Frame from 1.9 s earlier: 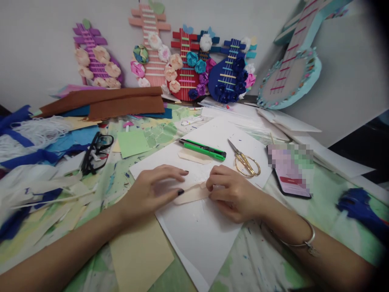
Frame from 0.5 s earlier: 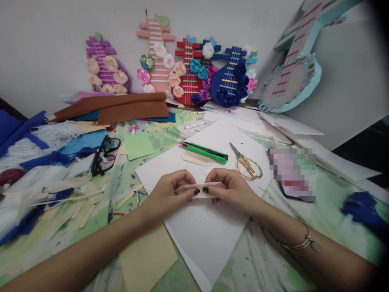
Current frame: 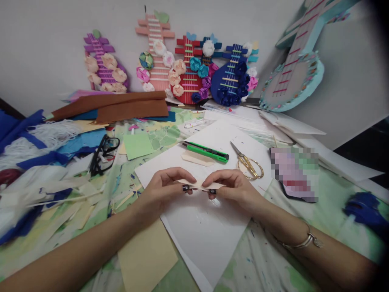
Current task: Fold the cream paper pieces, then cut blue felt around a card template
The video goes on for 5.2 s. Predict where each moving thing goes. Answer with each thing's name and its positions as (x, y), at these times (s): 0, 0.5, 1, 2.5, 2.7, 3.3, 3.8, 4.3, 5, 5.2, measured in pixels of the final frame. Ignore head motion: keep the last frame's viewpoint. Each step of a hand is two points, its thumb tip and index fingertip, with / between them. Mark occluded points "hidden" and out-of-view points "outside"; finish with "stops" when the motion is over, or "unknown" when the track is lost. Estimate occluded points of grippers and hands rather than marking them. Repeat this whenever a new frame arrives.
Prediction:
cream paper piece: (199, 187) (190, 181) (200, 188) (202, 182) (202, 182) (200, 189) stops
left hand: (192, 186)/(193, 182) (190, 174)/(181, 160) (195, 192)/(197, 192) (190, 185)/(189, 187) (190, 184)/(188, 187) (192, 187)/(191, 188) (194, 190)/(194, 194) (193, 188)/(188, 196) (195, 194)/(200, 194) (193, 192)/(199, 192)
right hand: (213, 193)/(204, 186) (208, 197)/(200, 198) (207, 192)/(205, 190) (214, 176)/(214, 176) (214, 176)/(213, 176) (208, 188)/(204, 181) (212, 184)/(207, 187) (211, 184)/(207, 188) (210, 188)/(206, 191) (209, 186)/(207, 185)

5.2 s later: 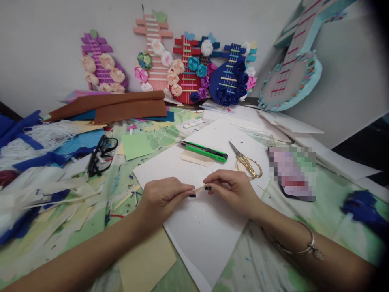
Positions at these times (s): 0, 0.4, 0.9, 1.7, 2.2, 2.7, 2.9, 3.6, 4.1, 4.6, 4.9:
cream paper piece: (195, 159) (195, 159) (195, 159) (195, 159) (195, 159) (201, 177) (198, 177) (197, 179) (198, 179) (201, 180) (198, 182)
left hand: (191, 192)/(198, 192) (189, 187)/(193, 190) (193, 190)/(196, 191) (183, 184)/(186, 179) (182, 180)/(187, 181) (183, 177)/(186, 176) (183, 178)/(186, 179) (183, 183)/(192, 170) (187, 192)/(195, 182) (186, 183)/(191, 181) (188, 184)/(196, 180)
right hand: (208, 185)/(205, 185) (213, 182)/(208, 183) (214, 182)/(206, 186) (218, 177)/(209, 179) (213, 172)/(204, 165) (216, 172)/(206, 175) (210, 181)/(207, 176) (211, 179)/(203, 170) (210, 179)/(205, 172) (206, 189)/(201, 175) (209, 182)/(199, 180)

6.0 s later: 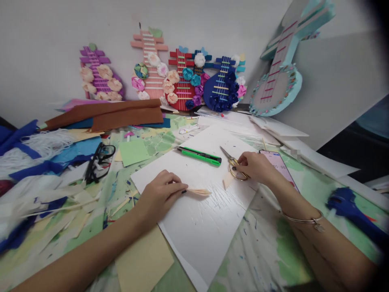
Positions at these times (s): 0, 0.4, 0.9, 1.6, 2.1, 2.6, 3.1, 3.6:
cream paper piece: (196, 192) (197, 190) (195, 191) (201, 201) (199, 196) (193, 191) (192, 185) (186, 181)
cream paper piece: (229, 179) (229, 179) (229, 179) (205, 177) (199, 191) (194, 188) (192, 182) (187, 179)
gold-handled scissors: (234, 164) (239, 160) (240, 154) stops
left hand: (183, 188)/(189, 187) (183, 188)/(192, 186) (180, 187)/(194, 183) (187, 192)/(196, 189) (187, 189)/(192, 191) (188, 192)/(192, 181) (185, 188)/(188, 186) (182, 183)/(182, 182)
right hand: (236, 167)/(238, 165) (240, 162)/(241, 165) (242, 157)/(236, 154) (218, 180)/(214, 176) (211, 189)/(202, 189) (207, 191)/(204, 193) (205, 185)/(200, 182) (202, 177)/(193, 172)

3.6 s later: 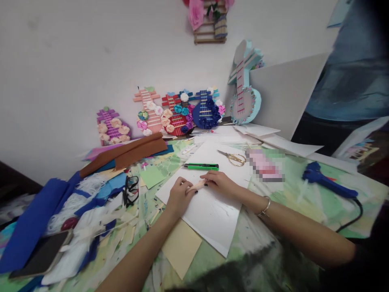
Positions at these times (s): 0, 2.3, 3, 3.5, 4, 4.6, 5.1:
cream paper piece: (196, 187) (197, 187) (214, 163) (228, 150) (230, 150) stops
cream paper piece: (197, 185) (197, 187) (214, 163) (228, 150) (230, 150) stops
blue felt sheet: (35, 219) hidden (22, 182) (160, 147) (189, 172) (188, 177) (197, 191)
right hand: (207, 181)/(200, 179) (204, 187)/(206, 193) (219, 168)/(220, 168) (231, 151)/(231, 151) (236, 150)/(236, 150) (207, 176)/(195, 164) (214, 188)/(211, 187)

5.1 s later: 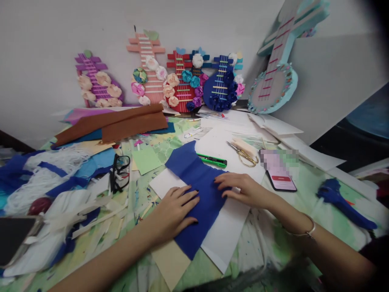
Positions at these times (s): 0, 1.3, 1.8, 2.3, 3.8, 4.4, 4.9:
blue felt sheet: (199, 193) (201, 177) (206, 183) (195, 180) (184, 170) stops
pale yellow card template: (171, 262) (171, 262) (171, 262) (177, 262) (208, 196) (210, 194) (212, 197)
left hand: (197, 218)/(202, 200) (176, 232)/(166, 210) (169, 240)/(163, 219) (171, 223)/(165, 234) (196, 203)/(196, 175) stops
right hand: (223, 196)/(218, 192) (210, 193)/(203, 173) (204, 171)/(202, 157) (184, 190)/(171, 175) (213, 176)/(207, 171) (213, 172)/(213, 171) (210, 175)/(209, 174)

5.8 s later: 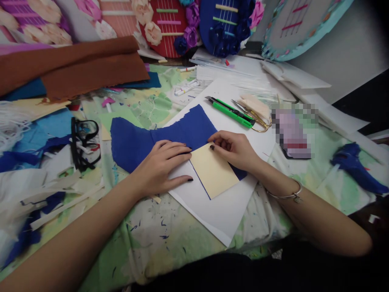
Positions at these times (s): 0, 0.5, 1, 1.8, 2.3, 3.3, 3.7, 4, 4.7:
green utility knife: (231, 113) (231, 113) (231, 113) (231, 113) (231, 113) (231, 113) (231, 113) (228, 109) (255, 115)
left hand: (190, 177)/(194, 157) (190, 177)/(194, 158) (190, 177)/(194, 158) (190, 176)/(194, 158) (190, 176)/(195, 158) (222, 192)/(210, 160) (221, 191)/(213, 163) (222, 192)/(214, 161) (222, 192)/(213, 159)
right hand: (214, 147)/(209, 143) (214, 148)/(209, 144) (214, 148)/(209, 144) (215, 148)/(209, 145) (215, 149)/(208, 146) (212, 149)/(208, 145) (228, 138)/(223, 135) (232, 118)/(231, 109) (254, 105)/(251, 112)

